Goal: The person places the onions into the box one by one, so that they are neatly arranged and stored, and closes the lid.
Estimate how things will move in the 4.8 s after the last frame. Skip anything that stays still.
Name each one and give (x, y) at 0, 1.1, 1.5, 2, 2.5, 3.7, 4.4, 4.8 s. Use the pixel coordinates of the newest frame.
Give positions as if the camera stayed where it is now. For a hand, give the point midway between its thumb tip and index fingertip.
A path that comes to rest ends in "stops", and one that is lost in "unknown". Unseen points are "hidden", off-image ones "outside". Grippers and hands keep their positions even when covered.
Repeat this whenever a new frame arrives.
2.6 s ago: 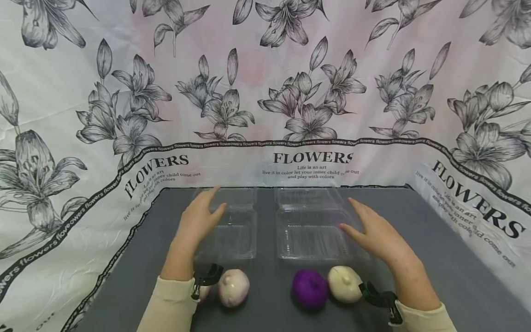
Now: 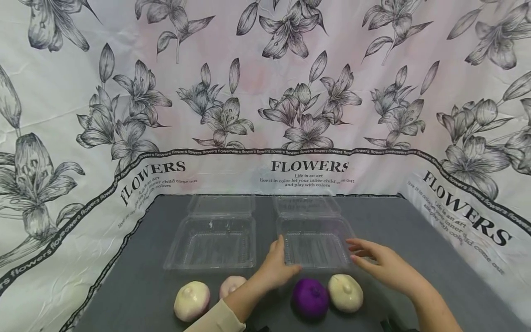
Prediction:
cream-white onion: (345, 293) (347, 290) (345, 293) (348, 275) (344, 240) (336, 228) (330, 232) (329, 234)
right hand: (350, 247) (350, 286) (347, 290) (352, 274) (350, 240) (339, 225) (334, 230) (333, 232)

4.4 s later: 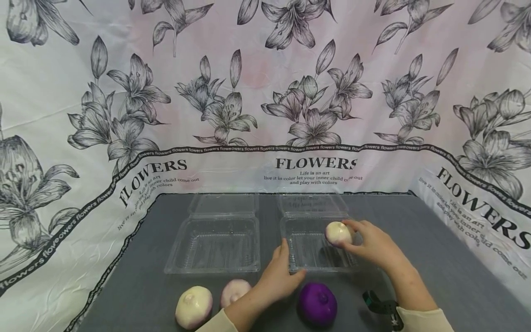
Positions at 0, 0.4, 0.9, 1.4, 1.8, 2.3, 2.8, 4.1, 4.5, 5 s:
right hand: (342, 232) (341, 234) (340, 237) (341, 237) (343, 237) (346, 231) (357, 229) (325, 301) stops

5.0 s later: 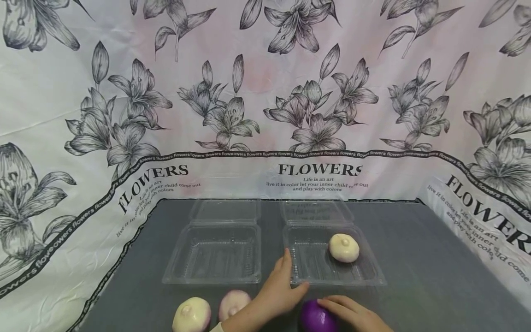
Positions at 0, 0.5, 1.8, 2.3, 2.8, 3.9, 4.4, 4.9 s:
purple onion: (319, 316) (322, 317) (333, 255) (320, 237) (317, 237) (308, 247) stops
right hand: (325, 318) (332, 315) (342, 254) (327, 236) (323, 235) (311, 246) (312, 248) (313, 250)

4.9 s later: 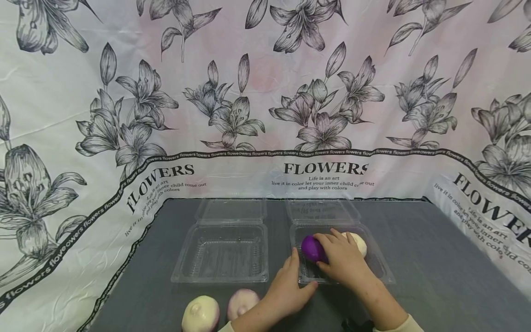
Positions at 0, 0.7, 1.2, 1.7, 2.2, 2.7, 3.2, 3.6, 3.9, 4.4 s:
purple onion: (314, 248) (320, 252) (326, 252) stops
left hand: (310, 263) (311, 264) (297, 223) (289, 205) (291, 220) (296, 228) (298, 227) stops
right hand: (320, 249) (329, 241) (365, 220) (381, 212) (370, 222) stops

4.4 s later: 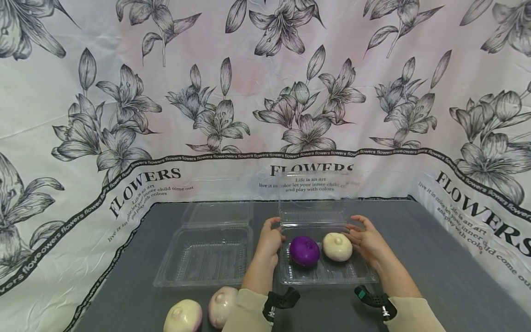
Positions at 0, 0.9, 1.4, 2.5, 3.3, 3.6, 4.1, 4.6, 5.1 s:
clear plastic clamshell box: (324, 251) (323, 252) (324, 252) (322, 251) (317, 254) (317, 256) (314, 251) stops
left hand: (285, 226) (284, 227) (286, 227) (279, 222) (278, 262) (279, 268) (284, 276) stops
right hand: (352, 223) (362, 216) (354, 218) (358, 230) (367, 256) (367, 262) (369, 275) (371, 274) (366, 268)

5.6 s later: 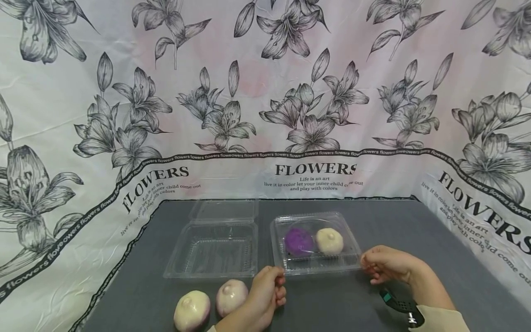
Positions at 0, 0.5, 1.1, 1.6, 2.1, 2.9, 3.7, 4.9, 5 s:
left hand: (286, 272) (286, 272) (286, 269) (289, 266) (289, 277) (197, 225) (177, 232) (187, 243) (188, 243)
right hand: (370, 264) (367, 262) (368, 265) (370, 273) (375, 254) (321, 216) (284, 235) (250, 263) (248, 270)

